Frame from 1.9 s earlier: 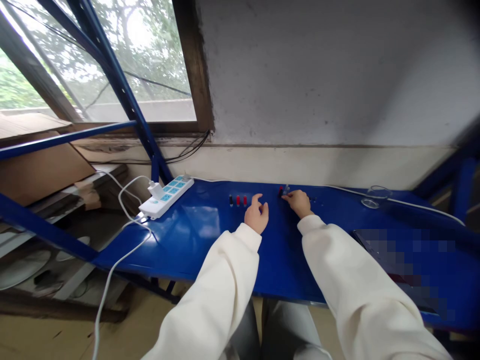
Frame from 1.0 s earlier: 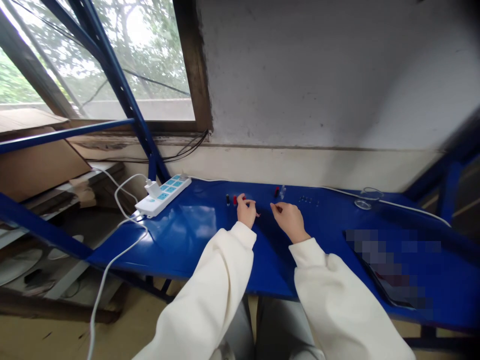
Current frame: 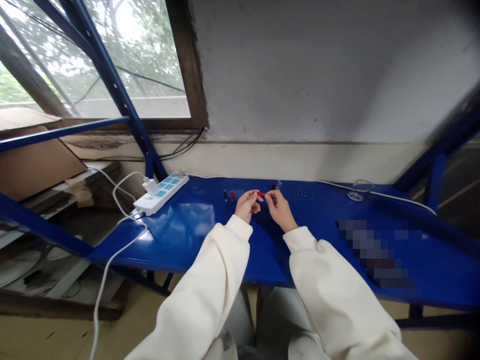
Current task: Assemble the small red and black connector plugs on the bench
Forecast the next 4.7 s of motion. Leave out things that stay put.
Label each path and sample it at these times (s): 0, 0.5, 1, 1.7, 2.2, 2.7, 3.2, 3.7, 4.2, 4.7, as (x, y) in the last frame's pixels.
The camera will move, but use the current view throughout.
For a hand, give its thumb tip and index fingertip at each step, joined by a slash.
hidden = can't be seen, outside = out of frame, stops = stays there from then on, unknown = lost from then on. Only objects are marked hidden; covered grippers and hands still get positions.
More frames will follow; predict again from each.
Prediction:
red connector sleeve: (260, 194) (260, 195) (264, 200) (260, 200) (272, 192) stops
clear connector insert: (265, 196) (266, 196) (260, 193) (263, 200) (277, 193) (278, 191) stops
left hand: (258, 192)/(258, 192) (255, 192)/(256, 192) (261, 194)/(261, 198) (259, 193)/(258, 200) (261, 200)/(262, 202) (263, 201)/(264, 203) (263, 202)/(264, 205) (264, 204)/(266, 206) (261, 202)/(259, 194) (244, 198)/(230, 186)
right hand: (267, 196)/(266, 197) (270, 194)/(269, 205) (269, 193)/(266, 197) (258, 205)/(259, 206) (272, 197)/(274, 198) (274, 195)/(276, 197) (277, 198)/(277, 195) (277, 195)/(280, 197) (277, 195)/(281, 195) (277, 197)/(283, 202)

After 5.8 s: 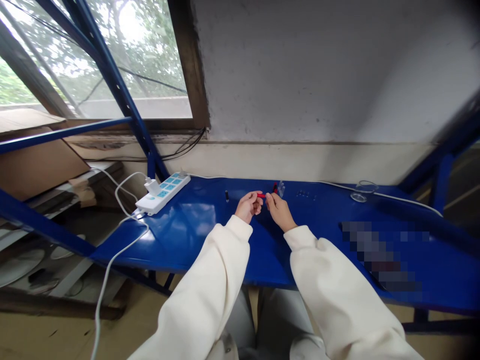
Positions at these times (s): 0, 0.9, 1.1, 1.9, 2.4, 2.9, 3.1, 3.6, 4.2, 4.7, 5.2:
red connector sleeve: (260, 195) (250, 193) (250, 193) (265, 201) (277, 195) stops
black connector sleeve: (227, 195) (227, 195) (227, 195) (227, 195) (227, 195) (227, 195) (227, 195) (227, 195) (225, 194) (251, 192) (260, 194)
clear connector insert: hidden (259, 198) (263, 196) (268, 200) (280, 195) stops
clear connector insert: (227, 200) (227, 200) (227, 200) (227, 200) (227, 200) (227, 200) (227, 200) hidden hidden (259, 195) (265, 195)
left hand: (257, 193)/(261, 194) (248, 189)/(253, 191) (248, 190)/(252, 192) (260, 199)/(258, 198) (258, 201)/(258, 198) (259, 200)/(258, 198) (257, 197)/(255, 193) (231, 191)/(217, 190) (234, 192)/(223, 192) (253, 191)/(252, 190) (259, 194)/(259, 192)
right hand: (268, 195)/(266, 204) (263, 202)/(265, 203) (267, 200)/(268, 201) (265, 204)/(266, 204) (276, 198)/(277, 200) (280, 199)/(281, 199) (281, 199)/(282, 200) (280, 198)/(283, 200) (281, 198)/(286, 201) (271, 193)/(271, 203) (268, 195)/(267, 203)

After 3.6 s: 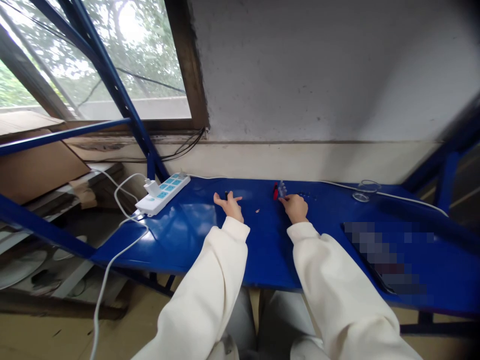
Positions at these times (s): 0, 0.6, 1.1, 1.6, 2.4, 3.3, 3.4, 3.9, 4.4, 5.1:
black connector sleeve: (227, 195) (225, 195) (251, 193) (260, 195) (257, 196) (252, 196) (252, 196) (248, 197) (256, 203) (260, 202)
left hand: (230, 192)/(216, 191) (234, 192)/(223, 193) (253, 192)/(252, 191) (259, 195)/(260, 193) (257, 193)/(257, 193) (252, 191)/(252, 193) (252, 191)/(252, 193) (249, 190)/(249, 196) (257, 192)/(257, 198) (261, 195)/(264, 197)
right hand: (281, 199)/(284, 201) (282, 199)/(286, 201) (271, 194)/(271, 203) (268, 196)/(267, 203) (267, 198)/(265, 199) (265, 200)/(261, 199) (265, 200)/(261, 199) (270, 196)/(269, 197) (260, 202)/(260, 205) (259, 207)/(261, 209)

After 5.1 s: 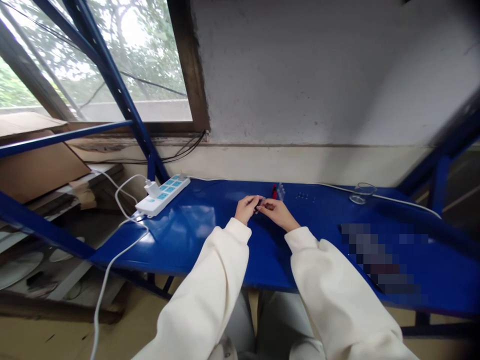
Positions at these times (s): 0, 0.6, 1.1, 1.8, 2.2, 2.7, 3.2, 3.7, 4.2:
black connector sleeve: (259, 203) (277, 201) (275, 202) (275, 203) (275, 203) (270, 201) (266, 202) (262, 199) (267, 198)
clear connector insert: (262, 201) (281, 201) (282, 201) (284, 202) (284, 202) (284, 201) (280, 202) (273, 205) (273, 204)
left hand: (260, 197)/(263, 199) (258, 199)/(260, 200) (259, 201)/(261, 202) (262, 204)/(265, 202) (273, 210)/(279, 197) (268, 202)/(269, 201) (266, 204)/(266, 203) (261, 201)/(259, 199) (266, 203)/(268, 195)
right hand: (259, 208)/(260, 210) (277, 203)/(279, 206) (277, 205)/(282, 208) (285, 206)/(288, 206) (290, 208)/(288, 208) (282, 206)/(285, 206) (278, 205)/(279, 206) (272, 209)/(273, 210) (274, 207)/(275, 209)

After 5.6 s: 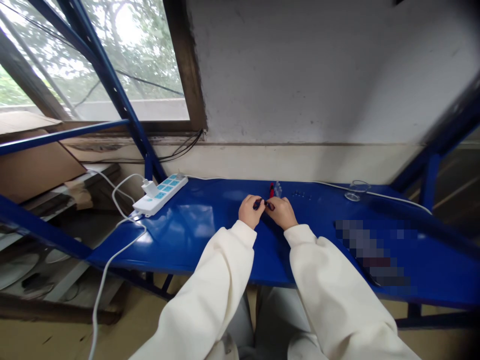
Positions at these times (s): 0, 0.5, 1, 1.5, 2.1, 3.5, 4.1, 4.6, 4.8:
red connector sleeve: (271, 195) (271, 195) (271, 195) (271, 195) (271, 195) (260, 198) (261, 199) (257, 197) (256, 197)
black connector sleeve: (264, 201) (259, 199) (221, 196) stops
clear connector insert: (279, 193) (279, 193) (279, 193) (279, 193) (279, 195) (267, 201) (265, 201) (261, 200) (260, 201)
clear connector insert: (266, 203) (264, 202) hidden hidden (222, 202) stops
left hand: (263, 202)/(263, 200) (262, 203)/(260, 204) (223, 201)/(221, 201) (224, 204)/(221, 204) (266, 208)/(267, 196) (254, 198)/(253, 197) (260, 198)/(258, 197) (261, 201)/(259, 202) (260, 201)/(258, 204)
right hand: (267, 205)/(268, 209) (264, 205)/(265, 207) (266, 203)/(264, 202) (271, 201)/(268, 201) (280, 201)/(282, 201) (268, 205)/(268, 207) (267, 204)/(267, 205) (262, 203)/(264, 206) (262, 203)/(262, 206)

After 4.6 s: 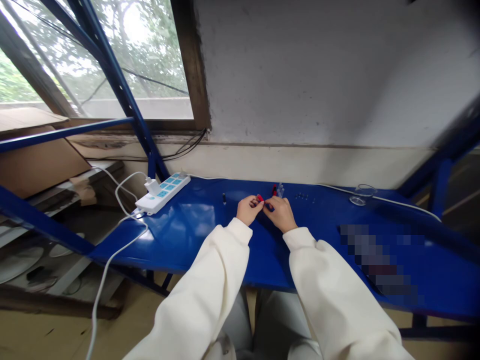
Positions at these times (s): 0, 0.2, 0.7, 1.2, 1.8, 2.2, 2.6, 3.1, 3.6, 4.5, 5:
red connector sleeve: (274, 193) (274, 193) (274, 193) (274, 193) (274, 193) (274, 193) (274, 193) (275, 192) (267, 199) (264, 197) (262, 199)
red connector sleeve: (259, 198) (258, 198) (234, 198) stops
clear connector insert: (281, 191) (281, 191) (281, 191) (281, 191) (281, 191) (281, 191) (281, 191) (281, 191) (280, 193) (268, 199) (266, 201)
left hand: (263, 203)/(261, 203) (263, 203)/(260, 205) (236, 201)/(235, 203) (233, 201)/(231, 204) (232, 202)/(230, 206) (232, 202)/(230, 206) (252, 205)/(248, 207) (271, 199)/(276, 191) (264, 200)/(264, 198) stops
right hand: (265, 205)/(266, 208) (264, 205)/(265, 208) (263, 206)/(261, 204) (264, 206)/(261, 205) (264, 206)/(261, 206) (267, 205)/(266, 206) (280, 203)/(280, 205) (282, 200)/(284, 199) (281, 199)/(283, 199) (270, 203)/(270, 205) (266, 203)/(267, 206)

